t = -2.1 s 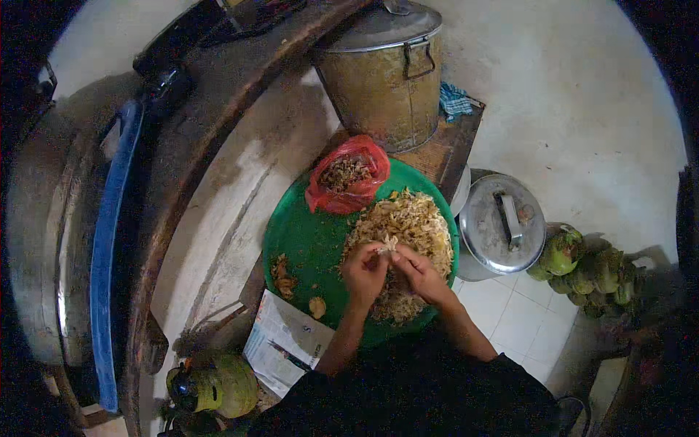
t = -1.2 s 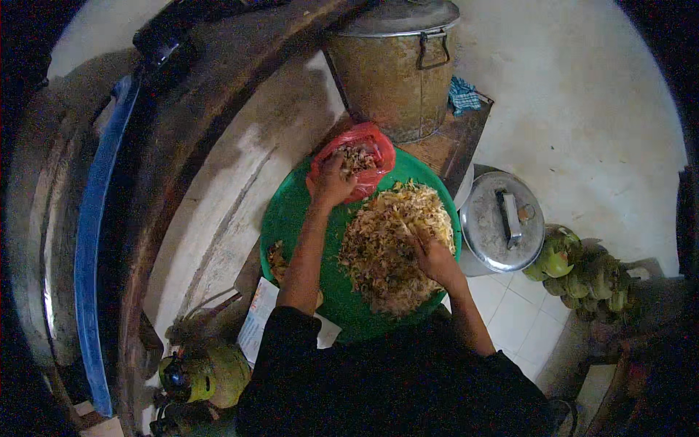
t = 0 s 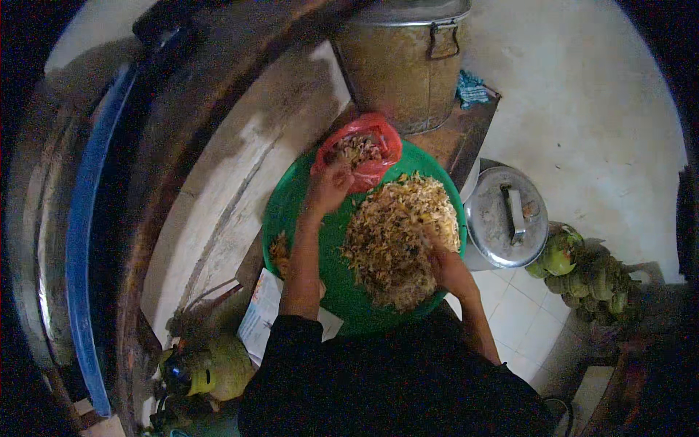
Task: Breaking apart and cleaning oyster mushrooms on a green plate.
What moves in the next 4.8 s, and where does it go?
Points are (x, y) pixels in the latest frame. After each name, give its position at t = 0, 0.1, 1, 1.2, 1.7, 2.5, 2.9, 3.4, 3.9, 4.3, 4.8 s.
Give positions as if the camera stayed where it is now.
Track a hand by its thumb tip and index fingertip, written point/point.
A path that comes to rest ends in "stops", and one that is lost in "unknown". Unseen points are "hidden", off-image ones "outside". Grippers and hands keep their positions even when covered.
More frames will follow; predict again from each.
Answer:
small black-handled knife: (430, 247) (440, 247) (417, 245) (423, 247) (414, 251) (405, 253) (413, 252) (361, 230) hidden hidden hidden
large tan mushroom piece: (278, 247) (278, 247) (278, 247) (277, 239) (323, 236) (387, 230) (355, 246) (338, 242) (395, 235) (410, 236) (405, 225)
left hand: (350, 178)/(347, 160) (339, 208)/(339, 189) (333, 258)/(331, 250) (294, 247)/(285, 236) (333, 235)/(327, 226) (385, 235)/(379, 225) (356, 240)/(359, 234) (347, 245)/(343, 235) (385, 234)/(382, 224) (390, 233)/(389, 231) (385, 230)/(384, 223)
right hand: (434, 253)/(438, 227) (438, 252)/(445, 225) (421, 256)/(421, 235) (427, 256)/(428, 235) (419, 257)/(419, 236) (398, 238)/(397, 225) (408, 220)/(411, 213) (370, 232)/(369, 222) (396, 241)/(393, 228) (406, 235)/(404, 227) (401, 234)/(397, 222)

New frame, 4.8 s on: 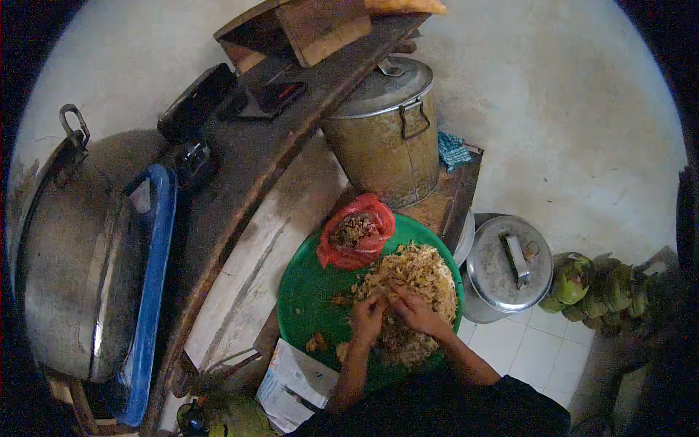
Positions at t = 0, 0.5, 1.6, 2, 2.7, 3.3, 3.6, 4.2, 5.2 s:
left hand: (383, 299)/(382, 293) (383, 298)/(381, 294) (387, 301)/(387, 295) (388, 300)/(384, 294) (387, 297)/(386, 292) (388, 298)/(385, 292) (383, 299)/(379, 292) (393, 293)/(392, 284) (339, 303)/(336, 293)
right hand: (398, 300)/(394, 290) (394, 301)/(391, 298) (398, 299)/(396, 291) (395, 303)/(397, 294) (399, 299)/(397, 293) (394, 299)/(391, 291) (391, 301)/(390, 292) (404, 291)/(407, 289) (419, 291)/(430, 261)

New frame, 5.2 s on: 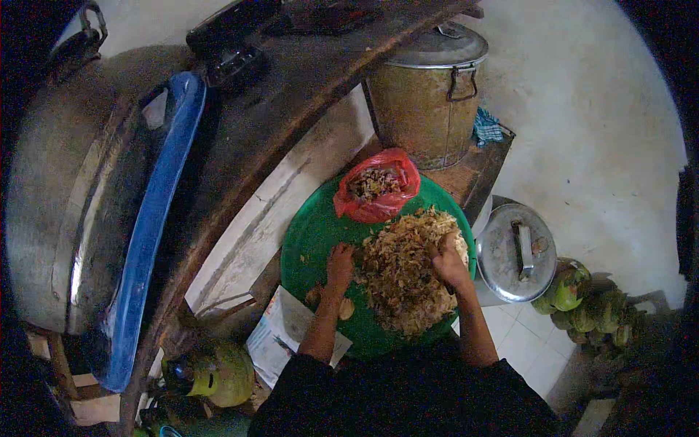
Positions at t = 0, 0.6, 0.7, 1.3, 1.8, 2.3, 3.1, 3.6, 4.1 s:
small black-handled knife: hidden (424, 262) (413, 265) hidden hidden hidden (442, 255) (425, 255) (408, 255)
brown mushroom strip: (351, 248) (365, 247) (369, 249) (375, 250) (364, 252) (387, 252) (374, 234) (370, 249) (401, 249)
left hand: (349, 255)/(347, 245) (363, 253)/(364, 247) (368, 257)/(370, 252) (374, 257)/(374, 257) (360, 259)/(358, 261) (388, 264)/(383, 266) (376, 240)/(375, 229) (374, 249)/(373, 241) (399, 255)/(397, 251)
right hand: (434, 258)/(450, 230) (427, 265)/(432, 243) (414, 265)/(421, 245) (400, 240)/(398, 236) (377, 244)/(375, 240) (399, 264)/(400, 256) (444, 260)/(450, 250) (416, 262)/(418, 250) (412, 262)/(412, 248)

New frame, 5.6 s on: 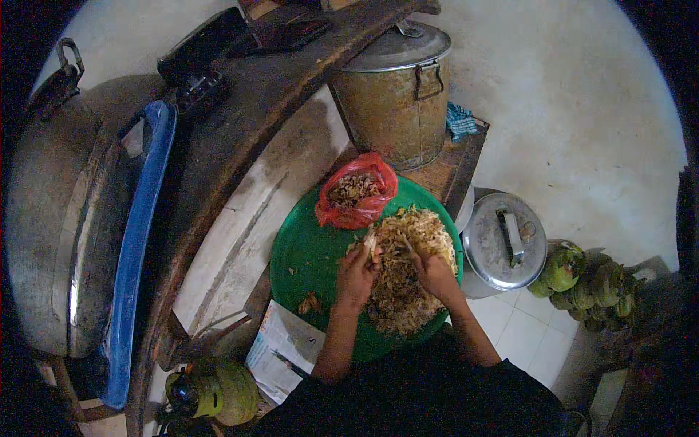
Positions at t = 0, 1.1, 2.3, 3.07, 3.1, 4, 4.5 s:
small black-handled knife: (412, 250) (391, 246) (402, 237) (394, 225) (391, 216) hidden hidden
brown mushroom strip: (370, 240) (384, 242) (371, 251) (354, 260) (352, 258) (378, 252) (377, 257)
left hand: (362, 247)/(370, 244) (385, 246)/(386, 245) (376, 250)/(375, 246) (366, 258)/(367, 262) (363, 258)/(363, 261) (378, 264)/(376, 252) (370, 256)/(369, 250)
right hand: (415, 256)/(418, 247) (398, 254)/(389, 245) (404, 245)/(402, 230) (391, 218)/(380, 218) (390, 208)/(378, 209) (390, 265)/(384, 247) (389, 268)/(388, 250)

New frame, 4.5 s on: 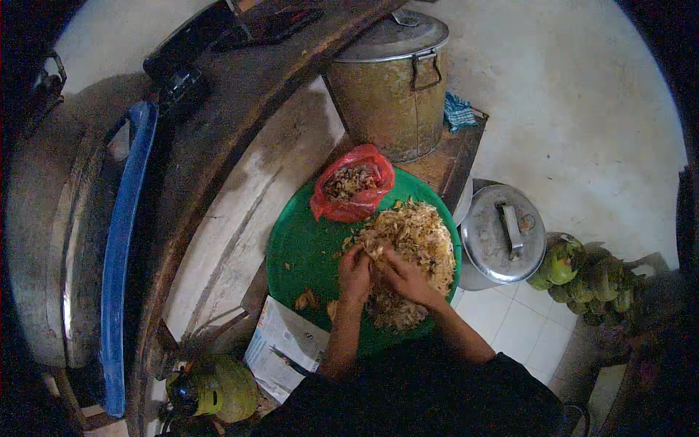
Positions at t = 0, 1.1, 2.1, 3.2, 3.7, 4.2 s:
small black-handled knife: hidden (389, 250) (399, 244) (382, 254) (411, 263) (435, 254)
brown mushroom strip: (374, 251) (382, 248) (389, 249) (374, 259) hidden hidden
left hand: (367, 251)/(366, 245) (377, 249)/(376, 245) (380, 257)/(381, 259) (371, 255)/(377, 269) (344, 227)/(345, 218) (401, 235)/(397, 230)
right hand: (387, 263)/(385, 245) (391, 256)/(386, 251) (400, 256)/(397, 246) (396, 262)/(389, 247) (418, 273)/(418, 255) (433, 263)/(436, 245)

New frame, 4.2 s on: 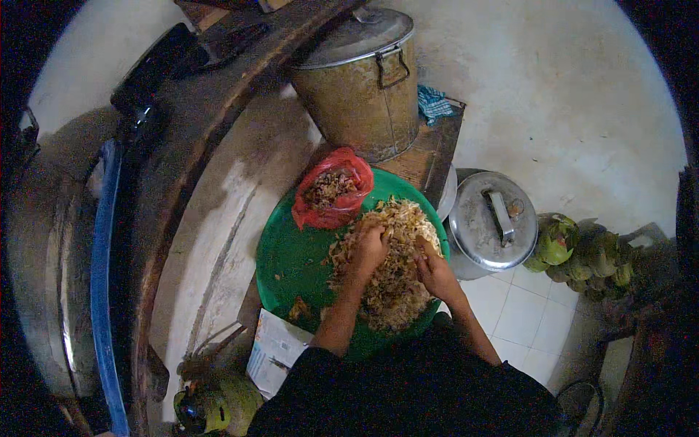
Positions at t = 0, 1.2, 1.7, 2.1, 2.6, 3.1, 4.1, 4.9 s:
small black-handled knife: (421, 251) (378, 242) (384, 241) (384, 241) (376, 254) (389, 259) (384, 254) (377, 254)
pale yellowish mushroom piece: (383, 229) (376, 246) (379, 251) (373, 261) stops
left hand: (384, 235)/(380, 230) (373, 248)/(379, 260) (380, 256)/(380, 265) (373, 263)/(374, 272) (370, 258)/(372, 256) (367, 258)/(369, 255) (372, 254)/(369, 246) (367, 257)/(367, 251)
right hand: (419, 260)/(421, 241) (386, 249)/(384, 240) (388, 237)/(386, 239) (388, 235)/(390, 229) (382, 259)/(381, 242) (386, 242)/(384, 248) (386, 247)/(382, 257) (378, 259)/(379, 251)

